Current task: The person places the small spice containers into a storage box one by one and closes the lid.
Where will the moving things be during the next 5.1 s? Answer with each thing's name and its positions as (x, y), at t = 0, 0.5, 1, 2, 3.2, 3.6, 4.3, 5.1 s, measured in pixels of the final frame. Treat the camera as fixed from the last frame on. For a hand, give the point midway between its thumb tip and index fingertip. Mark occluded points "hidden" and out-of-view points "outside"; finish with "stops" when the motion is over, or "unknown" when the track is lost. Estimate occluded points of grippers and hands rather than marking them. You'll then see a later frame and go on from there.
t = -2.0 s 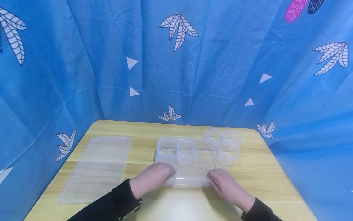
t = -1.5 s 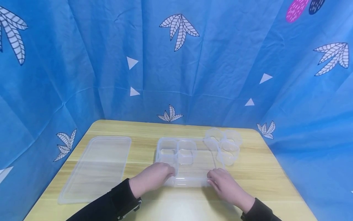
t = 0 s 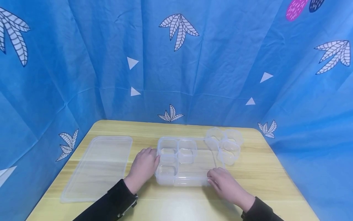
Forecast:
small clear plastic spice container: (229, 153) (229, 153) (229, 153) (229, 153) (230, 154) (230, 154) (230, 154) (231, 145)
right hand: (204, 181) (204, 181) (205, 181) (215, 156) (221, 153) (222, 155) (225, 154) (228, 144)

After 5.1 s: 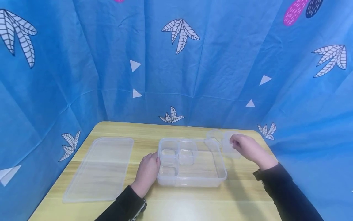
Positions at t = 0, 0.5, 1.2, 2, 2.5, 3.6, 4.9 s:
small clear plastic spice container: (232, 146) (223, 146) (209, 153) (207, 158) (206, 157) (205, 154) (205, 153)
right hand: (228, 145) (220, 144) (208, 151) (205, 159) (205, 162) (201, 158) (211, 146)

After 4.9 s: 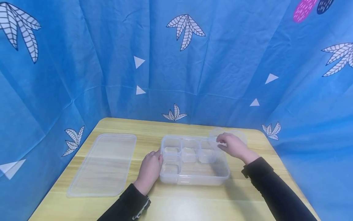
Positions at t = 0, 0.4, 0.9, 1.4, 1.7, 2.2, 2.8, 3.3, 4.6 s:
small clear plastic spice container: (239, 137) (239, 137) (239, 137) (239, 137) (233, 141) (234, 142) (236, 143) (237, 142) (221, 146)
right hand: (214, 145) (222, 141) (229, 140) (233, 142) (232, 144) (234, 144) (235, 142) (235, 140) (220, 143)

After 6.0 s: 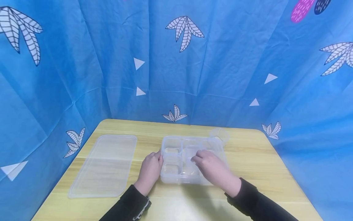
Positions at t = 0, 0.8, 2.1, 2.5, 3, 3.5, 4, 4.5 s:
small clear plastic spice container: (192, 160) (191, 166) (191, 169) stops
right hand: (190, 162) (188, 170) (186, 173) (186, 173) (186, 172) (192, 164) (201, 155) (209, 148)

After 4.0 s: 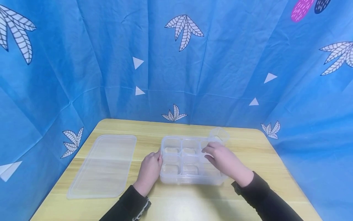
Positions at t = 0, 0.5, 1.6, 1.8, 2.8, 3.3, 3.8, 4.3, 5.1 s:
small clear plastic spice container: (218, 136) (218, 136) (218, 138) (217, 138) (222, 140) (226, 140) (230, 137) (231, 135) (224, 145)
right hand: (201, 155) (209, 148) (219, 140) (220, 140) (219, 143) (222, 142) (225, 137) (225, 137) (217, 151)

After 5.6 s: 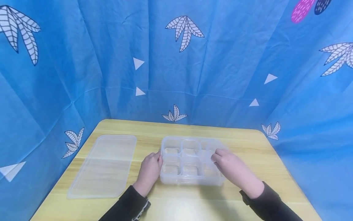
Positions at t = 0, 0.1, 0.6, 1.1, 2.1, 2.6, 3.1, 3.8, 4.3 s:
small clear plastic spice container: (215, 157) (214, 158) (211, 164) (211, 167) (211, 170) stops
right hand: (211, 162) (210, 163) (209, 169) (208, 173) (208, 175) (208, 174) (210, 164) (221, 155) (222, 155)

